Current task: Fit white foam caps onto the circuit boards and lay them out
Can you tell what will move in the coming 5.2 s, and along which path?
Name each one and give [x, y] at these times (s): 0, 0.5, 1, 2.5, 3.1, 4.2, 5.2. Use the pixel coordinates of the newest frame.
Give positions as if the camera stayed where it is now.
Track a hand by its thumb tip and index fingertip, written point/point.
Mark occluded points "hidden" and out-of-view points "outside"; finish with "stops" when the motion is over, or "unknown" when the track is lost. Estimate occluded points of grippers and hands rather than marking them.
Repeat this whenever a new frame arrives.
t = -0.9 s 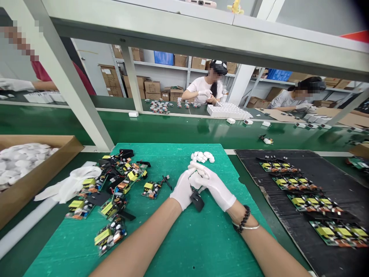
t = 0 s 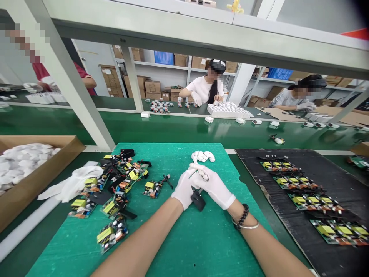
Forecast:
circuit board with black plug: [196, 186] [197, 186] [196, 184] [194, 183] [195, 183] [196, 171] [199, 168]
right hand: [196, 180]/[192, 166] [196, 179]/[192, 165] [198, 183]/[191, 164] [199, 187]/[192, 165] [200, 179]/[192, 167] [200, 174]/[200, 156] [211, 157]/[213, 158]

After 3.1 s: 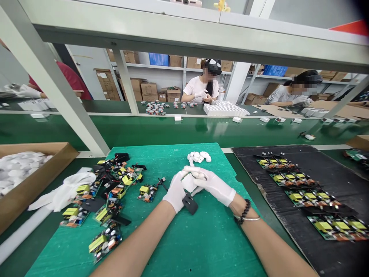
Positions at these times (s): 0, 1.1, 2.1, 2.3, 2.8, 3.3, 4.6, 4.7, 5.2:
circuit board with black plug: [189, 185] [190, 173] [193, 170] [195, 169] [188, 173] [184, 173] [187, 174] [187, 174] [191, 175]
right hand: [193, 182]/[186, 169] [194, 176]/[194, 158] [207, 158]/[209, 159] [218, 154]/[214, 157] [226, 202]/[228, 192] unknown

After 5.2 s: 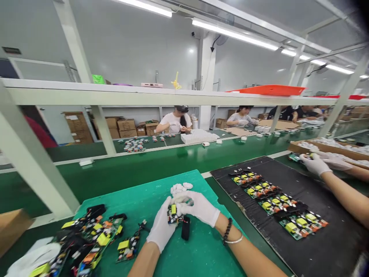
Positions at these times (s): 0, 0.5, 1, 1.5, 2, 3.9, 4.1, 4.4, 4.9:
left hand: [170, 207]/[169, 198] [173, 198]/[177, 204] [171, 197]/[175, 199] [168, 200]/[171, 201] [173, 199]/[179, 203] [168, 202]/[171, 203] [168, 202]/[171, 204] [170, 202]/[173, 201] [170, 201]/[173, 202]
right hand: [180, 210]/[173, 202] [178, 204]/[171, 198] [176, 209]/[169, 199] [171, 214]/[170, 194] [175, 210]/[171, 197] [175, 215]/[169, 197] [174, 218]/[169, 197] [175, 216]/[170, 198] [172, 217]/[172, 199]

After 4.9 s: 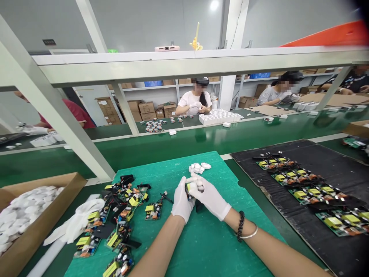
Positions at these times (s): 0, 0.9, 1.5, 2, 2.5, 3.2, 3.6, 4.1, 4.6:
circuit board with black plug: [191, 191] [190, 192] [196, 196] [199, 195] [194, 189] [214, 164] [206, 171] [198, 188] [197, 190]
white foam cap: hidden hidden hidden hidden hidden [214, 161] [208, 169] [200, 189] [199, 189]
left hand: [188, 177]/[192, 178] [187, 176]/[191, 177] [192, 176]/[196, 185] [196, 177]/[198, 187] [190, 172]/[200, 172] [187, 172]/[201, 170] [192, 173]/[192, 164] [197, 180]/[199, 185] [196, 182]/[198, 182]
right hand: [190, 190]/[190, 175] [190, 196]/[186, 175] [196, 186]/[188, 174] [197, 180]/[190, 176] [200, 175]/[194, 168] [223, 156]/[210, 157] [215, 161]/[204, 164] [201, 177]/[194, 181] [200, 177]/[194, 185]

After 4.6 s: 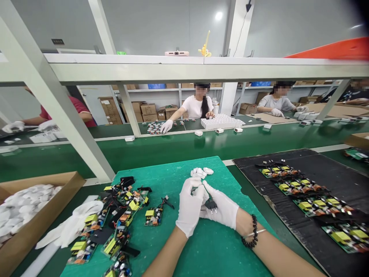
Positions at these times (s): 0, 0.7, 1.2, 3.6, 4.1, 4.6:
circuit board with black plug: [204, 196] [206, 192] [197, 161] [303, 146] stops
green circuit board: hidden hidden hidden [143, 195] [207, 179] [192, 195]
left hand: [201, 188]/[203, 188] [205, 188]/[202, 179] [194, 192]/[189, 175] [208, 189]/[214, 185] [198, 192]/[209, 188] [187, 180]/[198, 175]
right hand: [204, 183]/[197, 191] [206, 181]/[199, 187] [193, 148]/[192, 153] [145, 183]/[159, 194] [209, 170]/[210, 184] [196, 187]/[199, 207]

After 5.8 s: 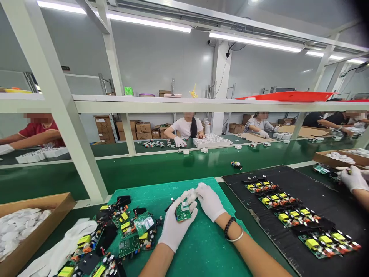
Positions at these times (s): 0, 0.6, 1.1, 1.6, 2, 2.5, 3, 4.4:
green circuit board: [183, 212] [181, 213] [182, 212] [189, 214] [191, 216] [174, 208] [182, 211] [185, 216]
left hand: [190, 207]/[187, 191] [193, 212]/[189, 194] [193, 209]/[191, 192] [197, 205]/[197, 194] [195, 204]/[195, 192] [178, 195]/[179, 186] [184, 200]/[187, 191] [183, 199]/[191, 197]
right hand: [199, 196]/[195, 197] [200, 193]/[201, 196] [199, 195]/[198, 191] [199, 199]/[194, 191] [198, 203]/[197, 202] [207, 199]/[204, 196] [208, 198]/[208, 197] [200, 193]/[198, 195]

